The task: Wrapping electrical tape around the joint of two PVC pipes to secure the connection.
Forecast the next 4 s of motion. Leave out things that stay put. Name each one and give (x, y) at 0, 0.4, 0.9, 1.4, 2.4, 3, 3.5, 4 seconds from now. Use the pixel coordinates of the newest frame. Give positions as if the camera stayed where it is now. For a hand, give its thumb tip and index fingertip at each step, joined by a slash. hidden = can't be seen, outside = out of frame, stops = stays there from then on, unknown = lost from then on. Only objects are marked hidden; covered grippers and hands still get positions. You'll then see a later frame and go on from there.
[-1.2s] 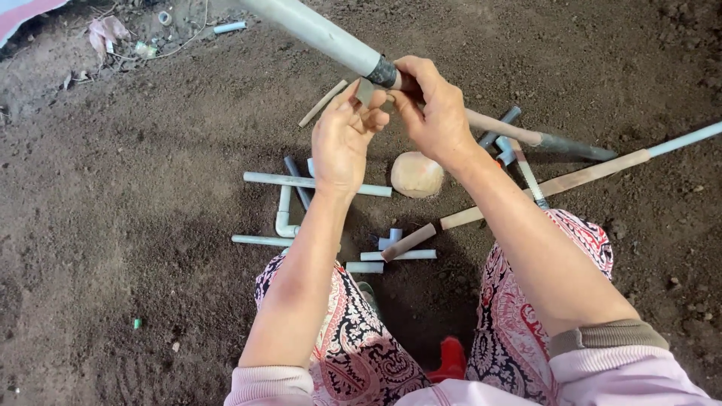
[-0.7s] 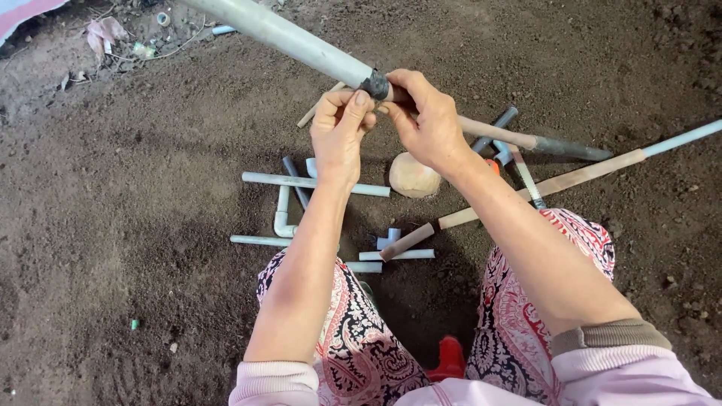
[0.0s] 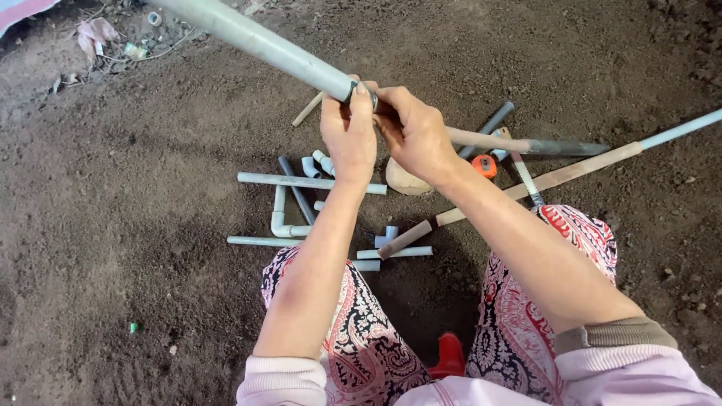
long gray and brown pipe with black taped joint: (362, 95) (358, 101) (356, 100) (355, 104) (362, 99) (365, 105) (323, 104) (261, 97)
left hand: (362, 86)/(360, 79) (360, 83)/(358, 89) (320, 84)/(351, 74) (355, 80)/(359, 88) (368, 76)/(361, 81) (367, 84)/(362, 89) (339, 82)/(351, 86) (308, 75)/(315, 77)
right hand: (376, 115)/(373, 94) (381, 127)/(373, 105) (376, 120)/(383, 106) (381, 129)/(379, 115) (387, 129)/(388, 113) (385, 129)/(385, 111) (416, 144)/(414, 109) (432, 145)/(435, 139)

